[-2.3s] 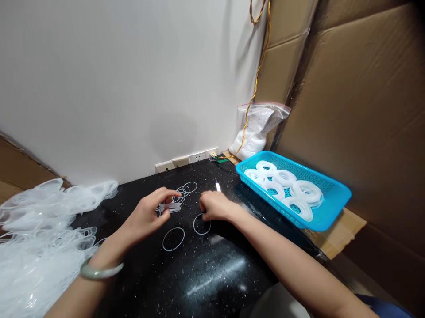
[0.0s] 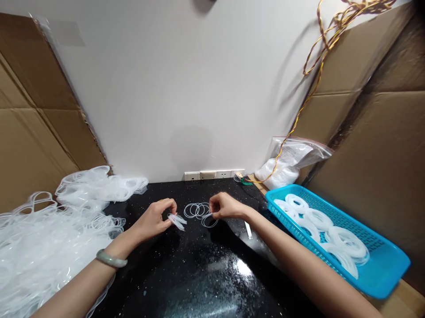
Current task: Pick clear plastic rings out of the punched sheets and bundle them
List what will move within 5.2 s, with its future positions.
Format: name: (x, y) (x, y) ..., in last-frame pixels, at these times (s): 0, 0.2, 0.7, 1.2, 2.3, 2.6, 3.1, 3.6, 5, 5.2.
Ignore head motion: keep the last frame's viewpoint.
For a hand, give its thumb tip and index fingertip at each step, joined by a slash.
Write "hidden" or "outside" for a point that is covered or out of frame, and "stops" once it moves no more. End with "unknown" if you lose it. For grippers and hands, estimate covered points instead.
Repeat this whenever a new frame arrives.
bundle of clear plastic rings: (177, 221) (172, 226) (188, 212) (184, 213) (183, 212) (185, 211) (182, 213) (192, 216) (365, 234) (369, 243)
thin clear plastic ring: (210, 220) (211, 225) (205, 214) (206, 211) (213, 209) (207, 215) (207, 212) hidden hidden hidden
left hand: (169, 217)/(172, 218) (174, 217)/(180, 216) (194, 204)/(191, 202) (182, 209)/(183, 208) (186, 206)/(189, 207) (193, 203)/(191, 201) (180, 207)/(183, 207) (191, 207)/(195, 201) (247, 275)/(248, 278) (242, 274)/(242, 278)
right hand: (215, 217)/(213, 215) (209, 216)/(208, 215) (204, 210)/(203, 205) (209, 207)/(207, 205) (213, 207)/(212, 205) (208, 209)/(203, 207) (207, 206)/(206, 205) (194, 213)/(189, 203) (365, 221)/(353, 217) (368, 237)/(359, 232)

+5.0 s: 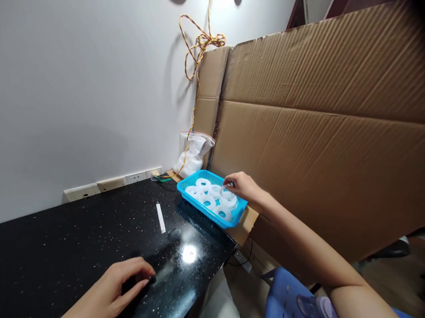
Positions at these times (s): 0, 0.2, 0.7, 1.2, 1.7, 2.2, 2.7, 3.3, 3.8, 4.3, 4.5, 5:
bundle of clear plastic rings: (228, 195) (234, 200) (230, 200) (230, 199) (228, 200) (230, 201) (231, 205) stops
left hand: (150, 279)/(154, 280) (145, 281)/(149, 284) (146, 280)/(149, 284) (145, 280)/(149, 284) (145, 280)/(149, 284) (146, 281)/(150, 285) (145, 280)/(149, 282) outside outside unknown
right hand: (228, 187)/(224, 187) (234, 196)/(231, 195) (234, 198)/(228, 193) (230, 193)/(227, 193) (228, 198)/(223, 193) (231, 198)/(227, 193) (228, 194)/(226, 191) (118, 264)/(120, 260) outside unknown

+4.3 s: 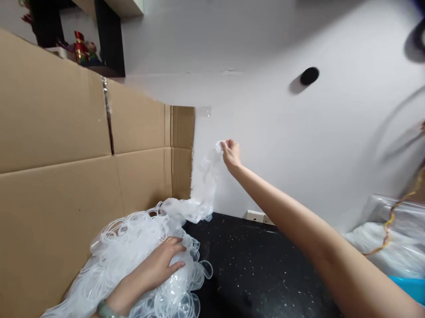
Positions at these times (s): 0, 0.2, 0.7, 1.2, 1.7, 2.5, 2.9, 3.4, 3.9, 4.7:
punched clear plastic sheet: (227, 191) (248, 185) outside outside outside outside outside outside (316, 204) (311, 307)
left hand: (185, 261)/(188, 250) (201, 237)/(201, 235) (299, 204)/(282, 204) (321, 212)/(305, 220) (310, 278)/(299, 285) (261, 206)/(255, 205) (266, 201)/(261, 201) (256, 195)/(253, 198) (255, 189)/(255, 191) outside

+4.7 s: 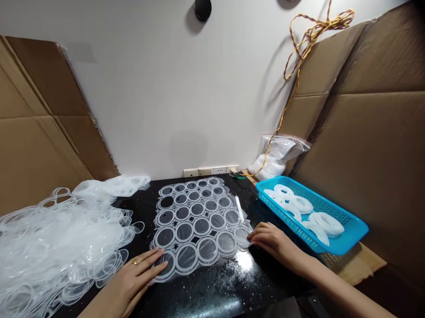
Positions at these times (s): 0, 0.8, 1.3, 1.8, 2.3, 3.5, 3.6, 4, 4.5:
slim white blade tool: (239, 208) (245, 198) (253, 207) (274, 237) (283, 232) (264, 259) (264, 260) (187, 240) (172, 254)
left hand: (150, 284)/(168, 264) (233, 214)/(229, 198) (284, 292)/(282, 252) (252, 229)/(259, 221) (246, 225)/(249, 225) (183, 304)/(183, 262) outside/(176, 273) outside/(169, 294) outside/(169, 296)
right hand: (254, 243)/(250, 248) (250, 203)/(250, 199) (258, 210)/(255, 207) (269, 227)/(261, 216) (268, 225)/(263, 231) (265, 254)/(249, 244) (266, 253)/(252, 241) (180, 248)/(179, 262) (161, 274)/(164, 277)

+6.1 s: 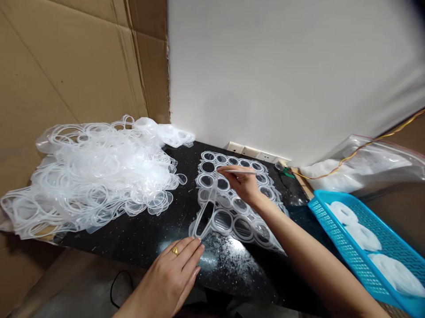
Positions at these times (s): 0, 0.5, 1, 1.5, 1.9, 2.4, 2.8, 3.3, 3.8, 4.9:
slim white blade tool: (238, 172) (251, 184) (257, 209) (222, 194) (254, 214) (301, 223) (320, 229) (233, 191) (224, 193) (224, 197)
left hand: (195, 265)/(209, 248) (195, 264)/(210, 249) (194, 237)/(206, 227) (189, 244)/(204, 225) (189, 244)/(202, 225) (187, 235)/(196, 224) (199, 212)/(205, 207) (201, 232)/(212, 221) stops
right hand: (222, 175)/(217, 175) (232, 188)/(230, 191) (241, 214)/(237, 213) (214, 206)/(214, 208) (240, 222)/(240, 225) (280, 229)/(274, 230) (293, 231)/(286, 230) (222, 193)/(221, 197) (208, 200)/(209, 204) (209, 201)/(207, 204)

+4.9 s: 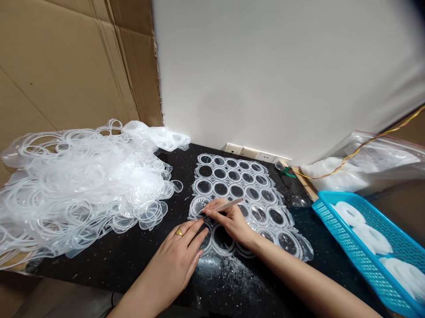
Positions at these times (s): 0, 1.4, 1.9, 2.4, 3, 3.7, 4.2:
slim white blade tool: (224, 206) (247, 153) (123, 176) (166, 178) (240, 182) (221, 179) (221, 181)
left hand: (200, 249)/(210, 231) (198, 248)/(210, 233) (190, 249)/(201, 244) (195, 247)/(204, 238) (205, 219)/(212, 206) stops
right hand: (207, 211)/(205, 214) (237, 150)/(232, 150) (113, 175)/(111, 177) (145, 201)/(156, 203) (223, 189)/(220, 189) (207, 186)/(207, 190) (206, 187)/(205, 191)

